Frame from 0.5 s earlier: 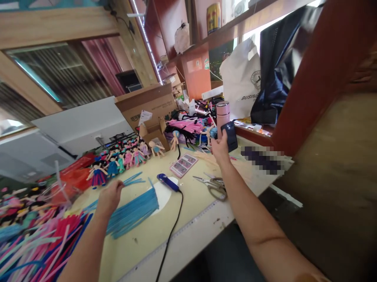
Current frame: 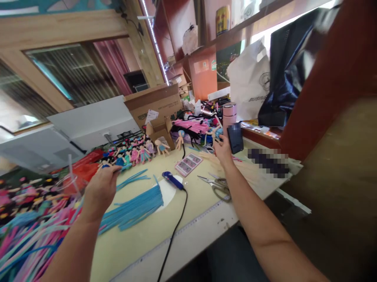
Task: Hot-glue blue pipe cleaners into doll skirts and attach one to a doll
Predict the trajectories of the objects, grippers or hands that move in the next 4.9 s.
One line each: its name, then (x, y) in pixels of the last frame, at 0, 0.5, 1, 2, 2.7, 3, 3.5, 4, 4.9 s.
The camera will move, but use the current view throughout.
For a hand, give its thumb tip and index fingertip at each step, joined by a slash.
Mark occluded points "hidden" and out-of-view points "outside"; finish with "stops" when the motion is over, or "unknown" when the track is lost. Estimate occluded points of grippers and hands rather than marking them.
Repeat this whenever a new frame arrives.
blue hot glue gun: (173, 180) (170, 181) (167, 177) stops
single blue pipe cleaner: (105, 205) (105, 215) (117, 214) (126, 208) stops
left hand: (116, 174)/(119, 172) (139, 194)/(139, 195) (149, 196)/(148, 198) (149, 191)/(152, 193) (151, 191)/(153, 192) (151, 191)/(153, 192) (150, 192)/(152, 193) (150, 193)/(152, 194) (150, 194)/(153, 196)
right hand: (212, 141)/(216, 135) (172, 188)/(172, 177) (166, 183)/(168, 182) (165, 183)/(170, 185) (165, 183)/(171, 186) stops

